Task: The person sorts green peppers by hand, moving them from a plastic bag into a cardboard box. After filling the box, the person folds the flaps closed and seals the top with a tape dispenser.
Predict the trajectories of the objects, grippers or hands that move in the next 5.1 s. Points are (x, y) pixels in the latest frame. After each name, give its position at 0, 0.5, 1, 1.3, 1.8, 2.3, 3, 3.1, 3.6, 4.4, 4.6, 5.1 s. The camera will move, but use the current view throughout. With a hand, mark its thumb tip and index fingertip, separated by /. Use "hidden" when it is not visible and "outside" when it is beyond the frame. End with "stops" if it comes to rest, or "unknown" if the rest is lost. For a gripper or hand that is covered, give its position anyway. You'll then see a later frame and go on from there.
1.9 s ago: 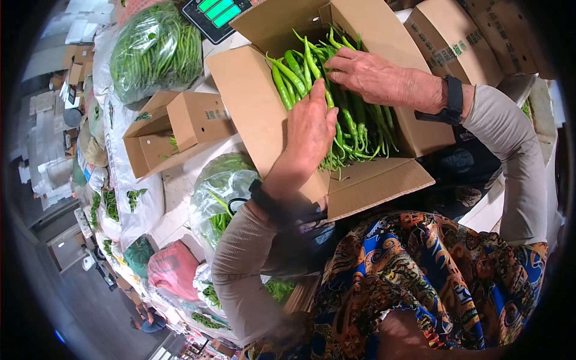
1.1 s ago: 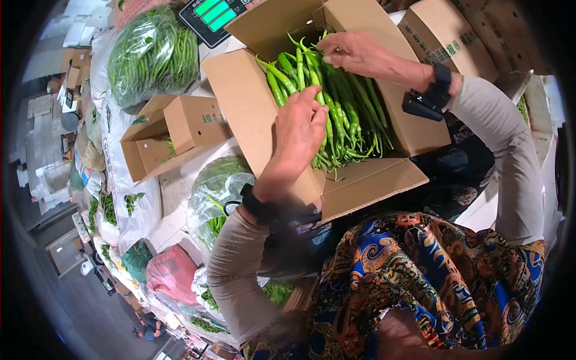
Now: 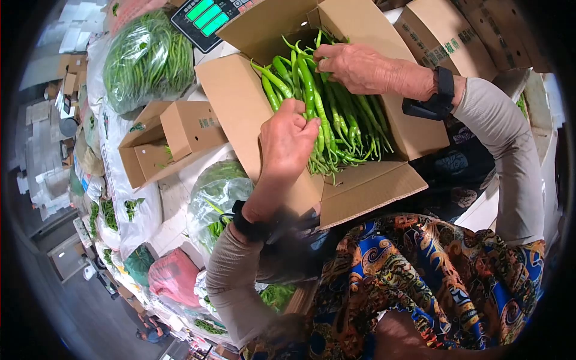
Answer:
pile of long green peppers: (324, 108) (326, 107) (324, 108) (321, 107) (323, 106) (329, 110) (329, 110) (329, 110) (333, 115) (333, 116) (339, 118) (342, 132)
left hand: (313, 124)/(303, 111) (312, 126)/(297, 118) (318, 122)/(302, 114) (326, 121)/(312, 117) (295, 107)/(288, 81) (242, 20)/outside (287, 65)/(275, 40) (288, 67)/(277, 42) (314, 56)/(315, 44) (302, 63)/(294, 49) (311, 72)/(300, 55) (313, 75)/(296, 52)
right hand: (337, 78)/(323, 70) (338, 80)/(334, 71) (334, 97)/(319, 83) (335, 106)/(311, 84) (324, 106)/(313, 89) (375, 193)/(361, 154) (360, 142)/(370, 104) (349, 110)/(352, 75) (332, 84)/(338, 56) (327, 94)/(331, 57) (334, 96)/(338, 66) (373, 169)/(371, 157)

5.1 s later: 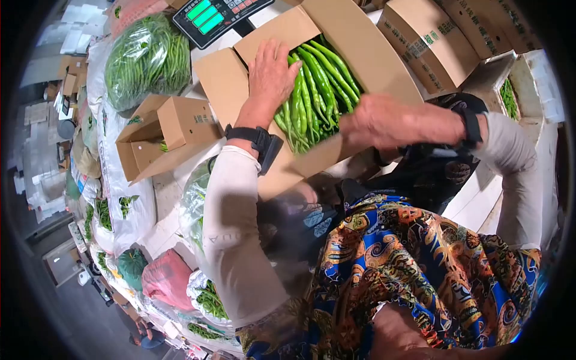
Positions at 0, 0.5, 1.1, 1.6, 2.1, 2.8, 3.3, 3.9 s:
large cardboard box: (308, 97) (304, 91) (304, 93) (298, 97) (311, 93) (299, 100) (287, 91) (285, 96)
left hand: (299, 65)/(283, 44) (303, 66)/(286, 46) (295, 70)/(283, 49) (242, 79)/(249, 74) (304, 71)/(280, 49) (287, 59)/(270, 38) (274, 31)/(253, 14) (283, 36)/(261, 17)
right hand: (356, 142)/(353, 131) (345, 114)/(341, 92) (329, 72)/(340, 72) (324, 94)/(329, 68) (328, 87)/(339, 61) (314, 84)/(332, 68) (298, 69)/(311, 66) (298, 66)/(314, 64)

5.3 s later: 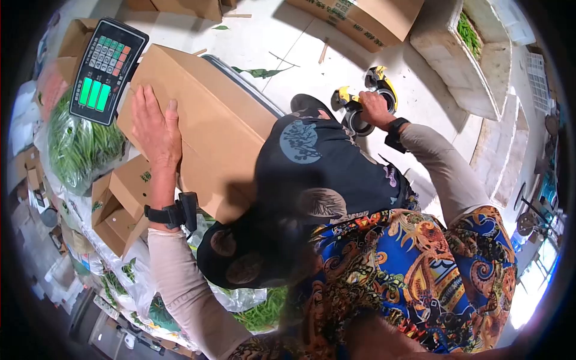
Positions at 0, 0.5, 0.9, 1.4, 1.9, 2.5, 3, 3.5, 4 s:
yellow tape dispenser with green-printed tape: (353, 112) (326, 23) (131, 102) (141, 146) (143, 147) (143, 152) (144, 153) (150, 168) (162, 146)
left hand: (172, 103)/(147, 86) (181, 115)/(151, 97) (218, 177)/(189, 147) (121, 216)/(127, 188) (122, 188)/(131, 174) (125, 184)/(135, 170) (130, 181)/(138, 181) (146, 198)/(150, 198) (169, 178)/(178, 180)
right hand: (365, 109)/(364, 99) (336, 22)/(321, 23) (146, 141)/(134, 71) (165, 162)/(132, 129) (166, 165)/(133, 129) (167, 167)/(128, 137) (168, 167)/(131, 139) (172, 172)/(132, 152) (187, 143)/(143, 134)

